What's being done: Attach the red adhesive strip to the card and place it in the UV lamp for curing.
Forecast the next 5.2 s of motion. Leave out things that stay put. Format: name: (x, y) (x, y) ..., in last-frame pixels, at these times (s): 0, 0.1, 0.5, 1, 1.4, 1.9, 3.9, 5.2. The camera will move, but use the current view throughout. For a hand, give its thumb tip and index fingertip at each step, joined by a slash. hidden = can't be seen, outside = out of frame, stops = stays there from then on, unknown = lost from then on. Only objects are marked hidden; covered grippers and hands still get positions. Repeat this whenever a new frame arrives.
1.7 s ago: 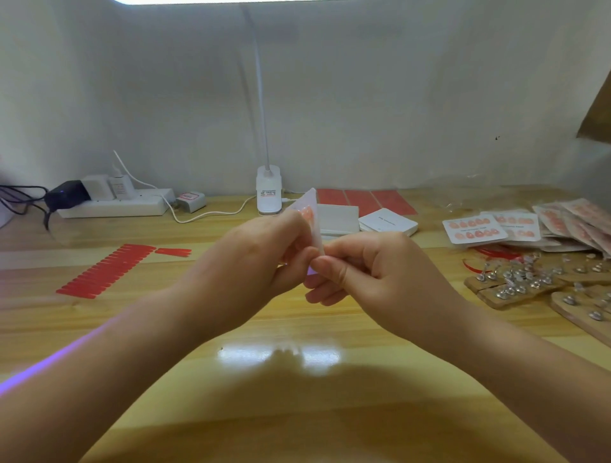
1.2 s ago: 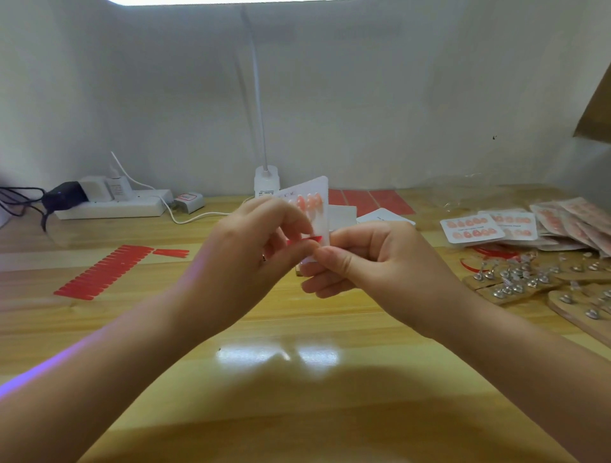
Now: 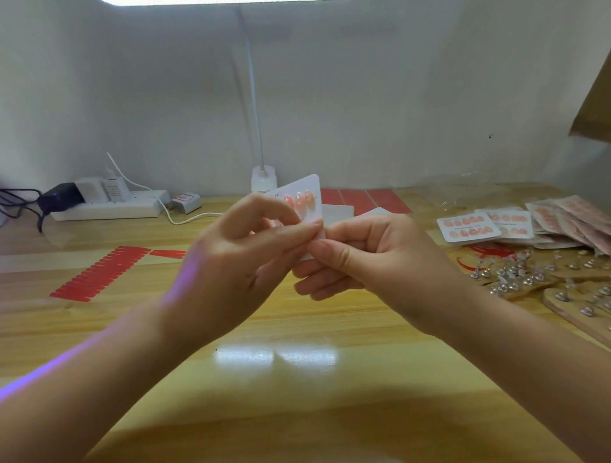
white nail display card: (302, 210) (302, 210) (298, 212) (299, 215) (295, 214) (315, 242) (284, 238) (206, 255)
red adhesive backing strip: hidden hidden (285, 240) (277, 230) (271, 221) (176, 247) hidden hidden
left hand: (306, 237)/(315, 210) (305, 234)/(313, 210) (307, 234)/(307, 224) (301, 230)/(297, 230) (253, 187)/(260, 192) (186, 231)/(191, 231) (455, 185)/(456, 198) outside
right hand: (313, 250)/(296, 255) (313, 249)/(297, 255) (313, 247)/(296, 253) (311, 254)/(289, 261) (326, 243)/(313, 254) (336, 267)/(327, 268) (319, 285)/(301, 285) (223, 271)/(221, 257)

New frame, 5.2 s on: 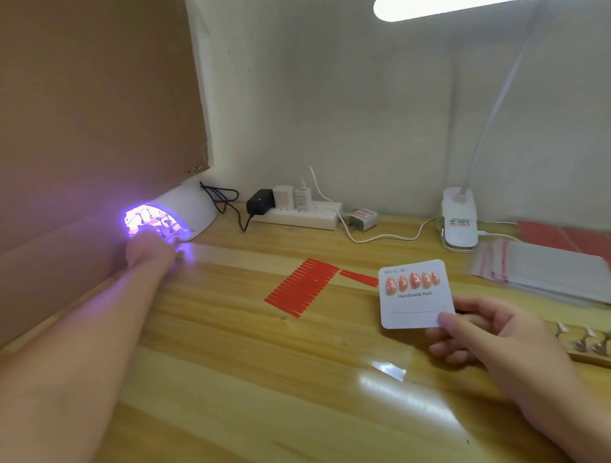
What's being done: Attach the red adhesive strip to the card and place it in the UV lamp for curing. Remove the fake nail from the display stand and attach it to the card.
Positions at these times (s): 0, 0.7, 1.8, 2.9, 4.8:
white nail display card: (415, 294) (420, 293) outside outside outside
wooden holder with four nail stands: hidden (132, 266) (545, 299) (581, 387) hidden
large pink fake nail: hidden hidden (488, 265) (515, 345) hidden
small pink fake nail: hidden hidden (518, 269) (545, 349) hidden
small metal nail stand: hidden hidden (517, 287) (544, 367) hidden
small metal nail stand: hidden hidden (485, 282) (512, 360) hidden
left hand: (174, 237)/(153, 241) (111, 278)/(100, 273) (491, 294)/(487, 247) (523, 378)/(525, 328) unknown
right hand: (438, 319)/(435, 301) (444, 317)/(436, 306) outside outside outside

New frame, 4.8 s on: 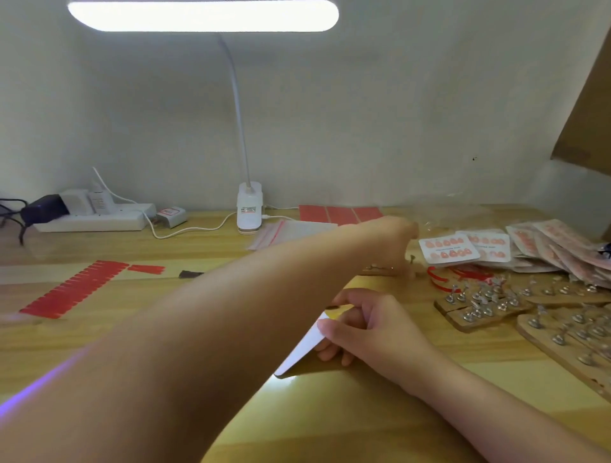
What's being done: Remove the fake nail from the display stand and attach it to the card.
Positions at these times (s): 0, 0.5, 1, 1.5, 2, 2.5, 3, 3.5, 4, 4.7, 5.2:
white nail display card: (304, 346) (292, 329) (306, 316) (308, 313) (322, 309) (336, 304) (336, 304) (336, 304) (336, 304) (314, 305) (294, 273)
wooden holder with four nail stands: hidden (261, 310) (285, 285) (285, 284) (252, 293) (255, 292) (259, 290) (264, 288) stops
large pink fake nail: hidden (255, 289) (253, 274) (255, 273) (255, 274) (254, 276) (254, 277) (238, 254) (251, 269) (263, 284) (266, 271)
small pink fake nail: hidden (273, 288) (268, 270) (270, 269) hidden hidden hidden hidden (253, 272) stops
small metal nail stand: hidden (274, 300) (268, 281) (270, 281) hidden hidden hidden hidden (252, 283) stops
small metal nail stand: hidden (256, 301) (254, 284) (254, 284) (256, 281) (258, 283) (254, 280) (246, 282) hidden hidden hidden
right hand: (317, 322)/(317, 304) (319, 325)/(313, 301) (327, 313)/(336, 276) (307, 293)/(317, 298) (256, 276)/(258, 284) (256, 270)/(260, 278) (255, 273)/(260, 282) (243, 275)/(257, 286) (298, 301)/(351, 299) (302, 323)/(326, 274) (292, 291)/(312, 242)

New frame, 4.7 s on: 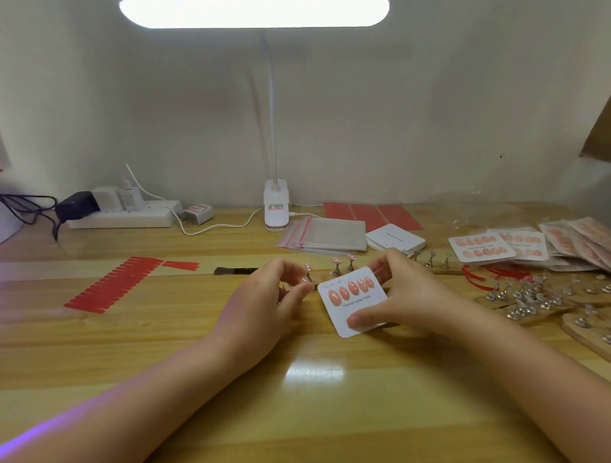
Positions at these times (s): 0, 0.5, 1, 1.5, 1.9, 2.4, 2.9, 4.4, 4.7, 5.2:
white nail display card: (354, 302) (335, 269) (354, 208) (343, 204) (337, 205) (337, 203) (343, 207) (334, 223) (324, 226) (330, 275)
large pink fake nail: (305, 280) (308, 267) (300, 228) (304, 215) (309, 214) (310, 216) (318, 223) (313, 243) (301, 247) (311, 293)
left hand: (311, 282)/(310, 279) (310, 272)/(313, 261) (301, 233)/(302, 212) (302, 220)/(294, 185) (305, 223)/(299, 187) (307, 223)/(303, 191) (307, 217)/(305, 177) (301, 225)/(318, 239) (302, 238)/(307, 242) (304, 258)/(289, 295)
right hand: (343, 320)/(364, 271) (335, 287)/(352, 238) (362, 232)/(369, 214) (348, 225)/(351, 207) (345, 226)/(348, 206) (344, 226)/(348, 202) (351, 229)/(354, 207) (342, 254)/(341, 228) (337, 255)/(335, 232) (348, 271)/(352, 291)

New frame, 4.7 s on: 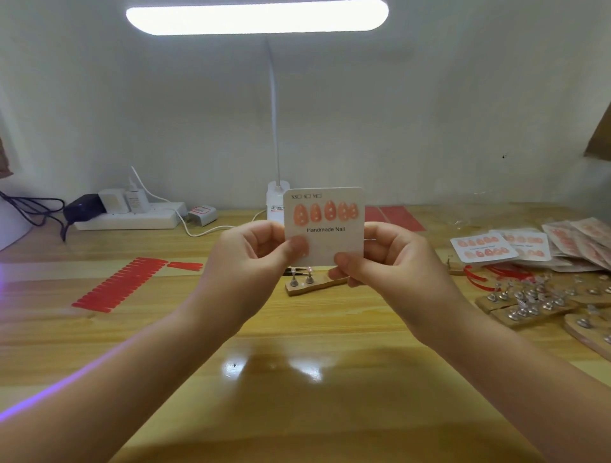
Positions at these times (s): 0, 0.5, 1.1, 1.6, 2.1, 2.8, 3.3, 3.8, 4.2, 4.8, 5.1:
white nail display card: (325, 227) (331, 275) (331, 326) stops
wooden holder with four nail stands: (321, 284) (321, 284) (321, 284) (327, 282) (336, 287) (323, 288) (313, 287) stops
large pink fake nail: (302, 247) (311, 292) (313, 337) (318, 339) stops
small pink fake nail: (309, 269) (309, 269) (309, 269) (310, 267) (336, 274) (335, 273) (324, 283) hidden hidden hidden hidden
small metal nail stand: (309, 279) (309, 279) (309, 279) (310, 278) (336, 286) (340, 282) (331, 288) (335, 277) (332, 270) (311, 277) (312, 282)
small metal nail stand: (293, 281) (293, 281) (293, 281) (294, 280) (320, 289) (294, 278) (295, 281) stops
left hand: (303, 239)/(307, 243) (305, 259)/(290, 295) (308, 280)/(274, 309) (304, 284)/(293, 245) (327, 304)/(315, 261) (302, 277)/(293, 253) (325, 288)/(320, 282) (285, 256)/(293, 269) (287, 266)/(293, 281) (286, 270)/(289, 287) (290, 275)/(292, 284)
right hand: (337, 256)/(336, 233) (349, 272)/(353, 291) (337, 310)/(372, 322) (349, 293)/(367, 311) (331, 285)/(327, 292) (338, 283)/(333, 280) (330, 291)/(322, 288) (334, 286)/(333, 287) (328, 274)/(331, 279) (308, 275)/(308, 278) (320, 272)/(341, 293)

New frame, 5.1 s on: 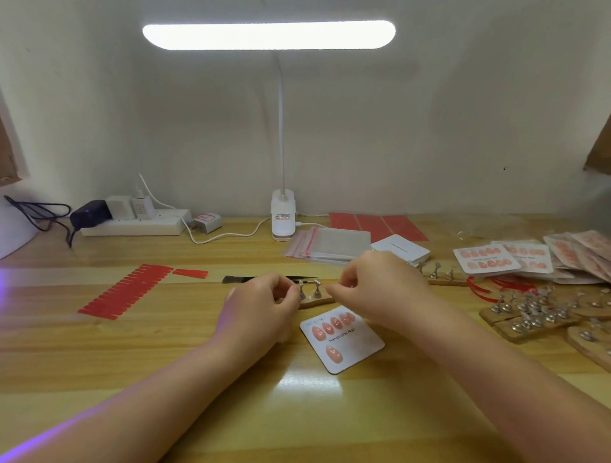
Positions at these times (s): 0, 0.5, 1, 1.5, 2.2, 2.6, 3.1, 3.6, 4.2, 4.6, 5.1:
white nail display card: (342, 339) (340, 339) (346, 338) (348, 286) (343, 238) (366, 204) (351, 224) (350, 226) (354, 223) (349, 226) (346, 246)
large pink fake nail: (334, 354) (336, 354) (340, 355) (333, 304) (326, 257) (344, 219) hidden hidden (334, 242) (332, 253) (331, 266)
small pink fake nail: hidden hidden hidden (316, 271) (311, 228) (317, 221) (332, 235) (334, 238) (337, 239) (334, 243) (292, 213)
left hand: (295, 284)/(297, 293) (309, 282)/(306, 274) (323, 293)/(317, 279) (315, 272)/(314, 268) (310, 235)/(309, 219) (316, 229)/(310, 200) (324, 240)/(320, 221) (326, 243)/(326, 228) (330, 246)/(314, 211) (327, 241)/(317, 232) (281, 203)/(290, 208)
right hand: (326, 281)/(346, 303) (344, 367)/(331, 301) (348, 374)/(348, 303) (335, 324)/(367, 252) (347, 249)/(337, 237) (368, 216)/(357, 211) (355, 228)/(342, 227) (352, 230)/(339, 230) (359, 230)/(344, 227) (353, 233)/(339, 229) (350, 249)/(340, 251)

